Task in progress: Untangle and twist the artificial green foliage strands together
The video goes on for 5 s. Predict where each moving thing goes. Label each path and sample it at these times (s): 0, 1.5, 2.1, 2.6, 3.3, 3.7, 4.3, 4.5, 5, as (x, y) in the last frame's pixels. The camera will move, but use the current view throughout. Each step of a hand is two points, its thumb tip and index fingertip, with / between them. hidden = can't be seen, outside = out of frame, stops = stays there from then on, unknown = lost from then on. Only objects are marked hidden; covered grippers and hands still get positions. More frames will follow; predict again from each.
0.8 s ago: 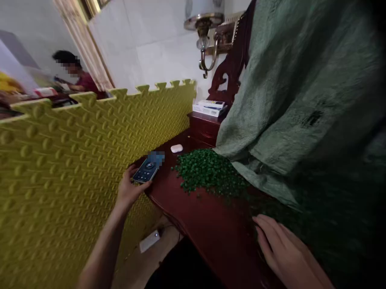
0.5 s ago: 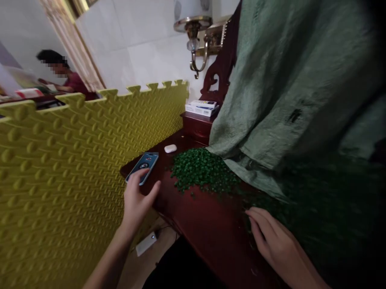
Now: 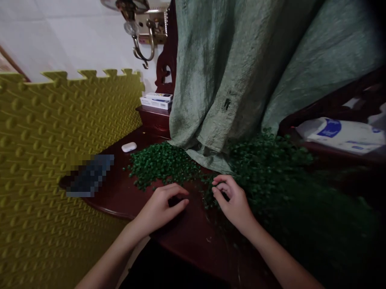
artificial green foliage strand: (211, 195) (204, 200) (217, 197) (209, 201) (210, 192) (218, 189) (221, 189) (221, 191) (218, 195)
left hand: (188, 201)/(190, 198) (201, 202)/(203, 204) (201, 200)/(202, 202) (200, 197)/(201, 194) (195, 187)/(197, 181) (221, 184)/(217, 179) (220, 187)/(221, 185) (221, 190)/(220, 187) (220, 190)/(219, 189)
right hand: (214, 188)/(214, 182) (207, 203)/(202, 206) (250, 172)/(243, 164) (203, 179)/(196, 181) (217, 193)/(209, 190) (219, 188)/(217, 183) (229, 181)/(223, 187) (228, 183)/(223, 190) (223, 185)/(218, 183)

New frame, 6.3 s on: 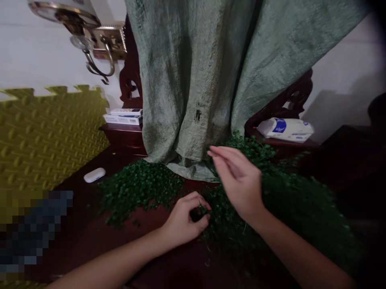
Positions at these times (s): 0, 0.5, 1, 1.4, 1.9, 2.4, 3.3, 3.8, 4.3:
artificial green foliage strand: (216, 213) (212, 222) (208, 203) (211, 201) (211, 211) (209, 207) (206, 212) (208, 206) (206, 210)
left hand: (207, 216)/(211, 214) (196, 225)/(221, 218) (194, 197)/(202, 193) (205, 208)/(208, 197) (209, 212)/(208, 210) (210, 205)/(206, 207) (207, 212)/(203, 207) (208, 207)/(207, 201) (208, 212)/(204, 209)
right hand: (215, 160)/(207, 153) (201, 188)/(197, 193) (207, 195)/(208, 201) (212, 184)/(210, 189) (217, 196)/(211, 205) (213, 200)/(208, 202) (206, 205)/(205, 204) (208, 202)/(206, 197) (206, 207)/(206, 205)

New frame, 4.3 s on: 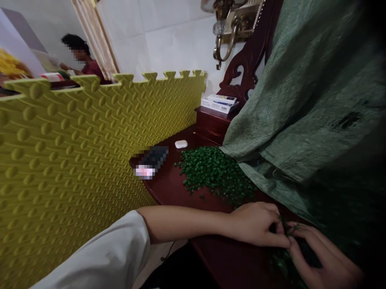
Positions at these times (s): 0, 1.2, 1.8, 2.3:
artificial green foliage strand: (286, 242) hidden (317, 262) (313, 243)
left hand: (291, 247)/(281, 238) (138, 167)/(134, 164) (316, 266)/(329, 262) (319, 236)/(320, 233)

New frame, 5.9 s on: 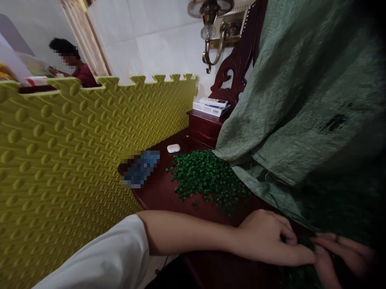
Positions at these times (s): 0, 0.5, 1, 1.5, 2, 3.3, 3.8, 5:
artificial green foliage strand: (305, 257) (314, 259) (316, 267) (314, 259) (312, 266) (325, 263) (315, 261) (317, 273)
left hand: (311, 262)/(289, 253) (306, 268)/(289, 265) (297, 255)/(291, 263) (305, 229)/(301, 239) (299, 224)/(295, 230) (324, 240)/(317, 235) (300, 231)/(294, 235) (276, 241)/(290, 240)

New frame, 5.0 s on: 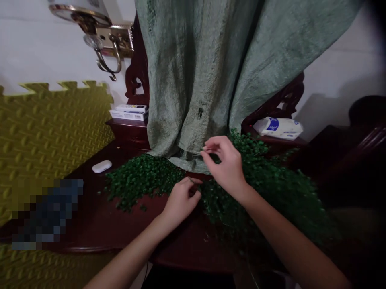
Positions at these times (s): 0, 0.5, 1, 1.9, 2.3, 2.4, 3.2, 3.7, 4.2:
artificial green foliage strand: (211, 194) (203, 202) (207, 201) (202, 202) (207, 193) (205, 195) (200, 201) (206, 192) (206, 197)
left hand: (198, 193)/(204, 187) (193, 192)/(197, 191) (197, 194)/(202, 193) (197, 198)/(196, 205) (184, 189)/(183, 194) (185, 189)/(184, 194) (192, 199)/(189, 201) (205, 186)/(206, 178) (205, 189)/(203, 188)
right hand: (204, 153)/(204, 150) (193, 190)/(194, 186) (203, 198)/(203, 196) (203, 197)/(204, 202) (222, 176)/(226, 176) (223, 161)/(227, 158) (203, 191)/(199, 193) (214, 182)/(208, 179) (209, 184)/(205, 183)

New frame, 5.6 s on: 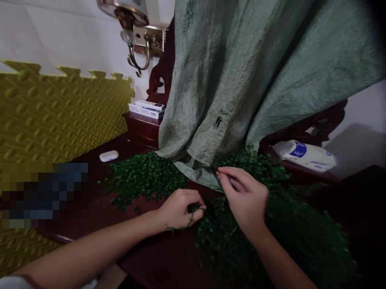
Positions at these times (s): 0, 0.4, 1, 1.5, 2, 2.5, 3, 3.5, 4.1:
artificial green foliage strand: (212, 217) (208, 206) (209, 208) (210, 210) (208, 211) (209, 211) (210, 214) (207, 217) (206, 217)
left hand: (201, 208)/(204, 211) (200, 196)/(202, 197) (209, 206)/(206, 197) (208, 199)/(206, 195) (209, 207)/(209, 196) (211, 205)/(206, 197) (208, 207)/(210, 208) (205, 212)/(205, 213) (205, 211)/(207, 211)
right hand: (221, 175)/(217, 171) (193, 167)/(187, 169) (213, 202)/(213, 200) (217, 208)/(214, 206) (209, 213)/(206, 207) (213, 211)/(208, 206) (215, 207)/(211, 208) (211, 212)/(208, 211) (210, 213)/(209, 211)

